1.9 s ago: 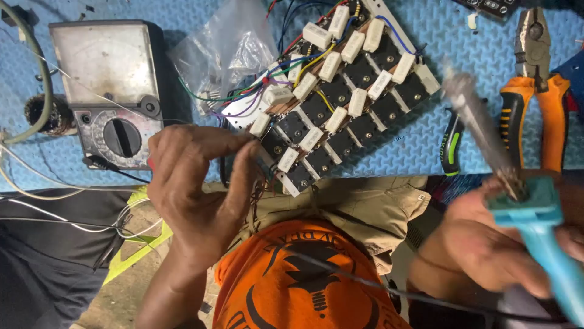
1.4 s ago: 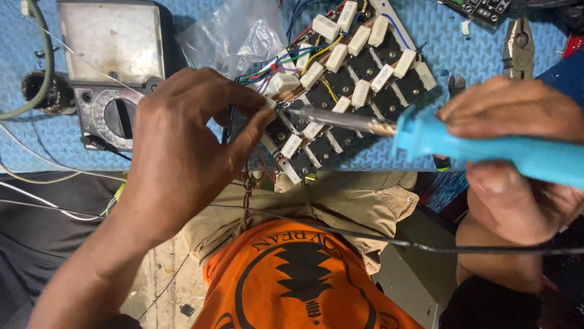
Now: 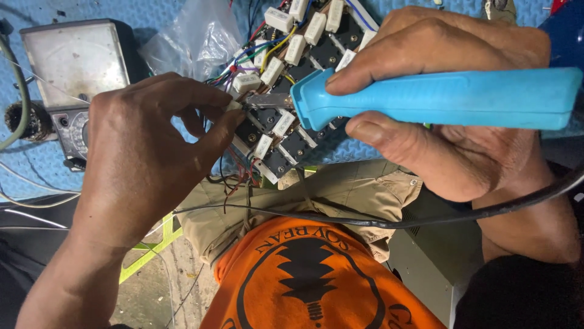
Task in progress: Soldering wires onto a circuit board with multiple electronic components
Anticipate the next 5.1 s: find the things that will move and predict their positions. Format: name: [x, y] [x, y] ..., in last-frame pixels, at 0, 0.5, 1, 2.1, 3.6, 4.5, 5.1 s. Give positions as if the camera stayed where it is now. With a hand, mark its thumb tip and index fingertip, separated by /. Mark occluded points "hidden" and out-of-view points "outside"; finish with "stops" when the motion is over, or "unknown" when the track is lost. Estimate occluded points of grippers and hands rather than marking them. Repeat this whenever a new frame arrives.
blue-handled soldering iron: [319, 99] [316, 94] [321, 93] [439, 155] [457, 161] [499, 158] [472, 150]
white ceramic resistor: [234, 107] [235, 105] [236, 105] [218, 110] [226, 117] stops
left hand: [238, 109]/[230, 113] [239, 107]/[232, 110] [240, 110]/[232, 105] [214, 111]/[207, 106] [199, 144]/[205, 121] [212, 125]/[203, 129] [209, 120]/[206, 112]
right hand: [356, 114]/[343, 77] [377, 90]/[364, 60] [396, 88]/[387, 57] [493, 188]/[490, 152] [480, 222]/[494, 181] [541, 201]/[524, 163] [533, 192]/[504, 150]

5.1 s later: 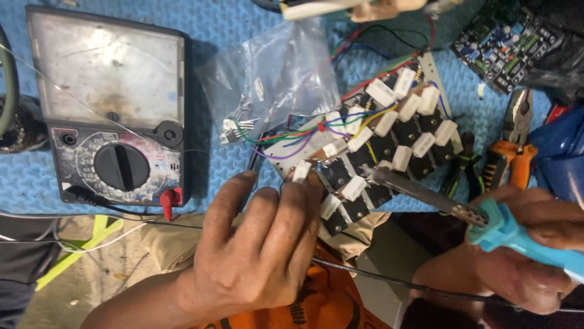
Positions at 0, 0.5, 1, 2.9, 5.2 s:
blue-handled soldering iron: [497, 228] [471, 199] [463, 192] [435, 190] hidden
left hand: [321, 196]/[312, 183] [324, 218]/[327, 176] [333, 201]/[332, 171] [340, 193]/[333, 178] [333, 169]/[339, 173]
right hand: [557, 283]/[520, 233] [535, 249]/[515, 208] [526, 240]/[496, 196] [501, 255]/[476, 195] unknown

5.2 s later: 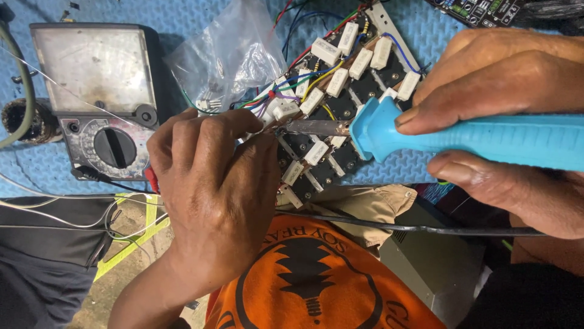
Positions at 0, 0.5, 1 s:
left hand: [265, 129]/[272, 133] [265, 126]/[267, 145] [274, 130]/[276, 142]

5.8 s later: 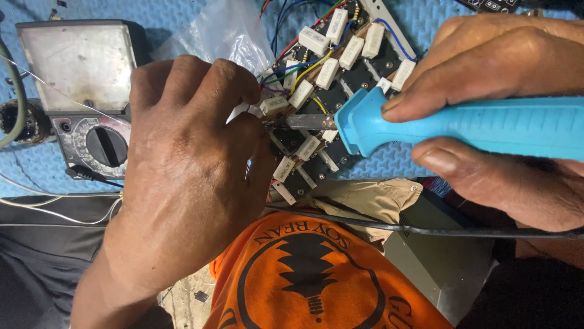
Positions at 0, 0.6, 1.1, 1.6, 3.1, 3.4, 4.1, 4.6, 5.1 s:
blue-handled soldering iron: hidden [439, 151] [483, 205] [537, 204] [561, 239] [524, 240] [452, 222] [439, 195] [450, 181]
silver solder wire: [80, 104] [80, 104] [80, 104] [80, 104] [57, 125] [93, 135] [191, 162] [99, 171] [77, 133]
left hand: [260, 123]/[248, 143] [262, 119]/[246, 137] [245, 134]/[234, 151] [244, 170]/[219, 165] [144, 140]/[151, 135] [126, 138]/[145, 144] [179, 163]/[169, 160] [232, 163]/[233, 159] [226, 129]/[222, 127]

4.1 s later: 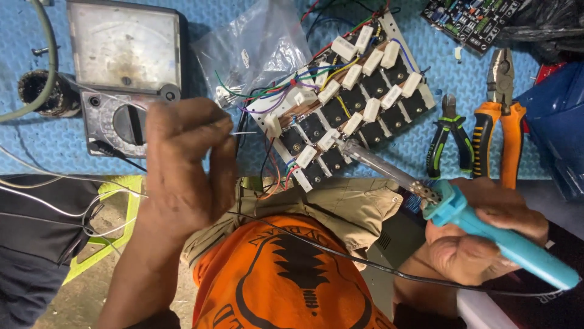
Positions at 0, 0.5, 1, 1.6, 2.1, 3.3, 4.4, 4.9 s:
blue-handled soldering iron: [447, 205] [438, 181] [447, 170] [428, 142] [419, 131] [406, 126] [400, 123] [399, 127]
silver solder wire: [239, 133] [165, 128] [148, 92] [158, 65] [151, 56] [167, 45] [162, 45] [172, 61]
thin black wire: [267, 159] [267, 159] [267, 159] [267, 159] [267, 159] [267, 159] [267, 159] [276, 148]
left hand: [224, 135]/[221, 129] [271, 140]/[278, 133] [269, 109]/[269, 106] [263, 103]/[282, 89] [259, 101]/[283, 91] [267, 103]/[283, 94] [269, 99]/[279, 89] [289, 147]/[261, 136]
right hand: [485, 239]/[489, 212] [487, 204]/[473, 184] [492, 191]/[486, 172] [470, 156]/[471, 138] [461, 154]/[460, 123] [448, 145]/[444, 114] [439, 139]/[435, 109] [441, 148]/[434, 115]

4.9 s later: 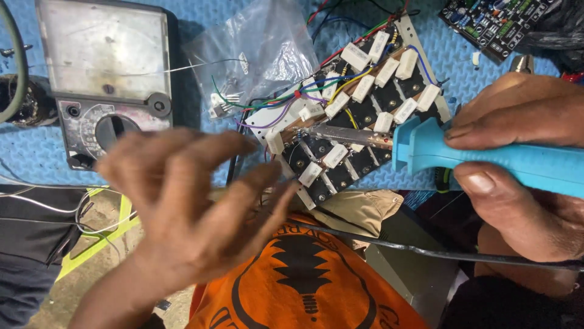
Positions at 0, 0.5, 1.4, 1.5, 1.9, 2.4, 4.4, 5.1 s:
blue-handled soldering iron: [418, 145] [417, 145] [422, 145] [422, 145] [422, 144] [421, 146] [499, 217] [540, 202]
thin black wire: [279, 161] [289, 151] [289, 150] [288, 150] [289, 149] [290, 150] [291, 147] [287, 146]
left hand: [295, 168]/[264, 158] [300, 155]/[276, 166] [295, 148]/[281, 167] [293, 148]/[281, 168] [295, 150]/[281, 166] [296, 152]/[284, 165] [298, 146]/[285, 164] [294, 147]/[281, 162]
right hand: [465, 173]/[459, 135] [465, 171]/[457, 135] [469, 182]/[467, 135] [469, 182]/[464, 134] [465, 179]/[462, 134] [468, 184]/[464, 135] [566, 254]/[528, 226] [562, 238]/[525, 217]

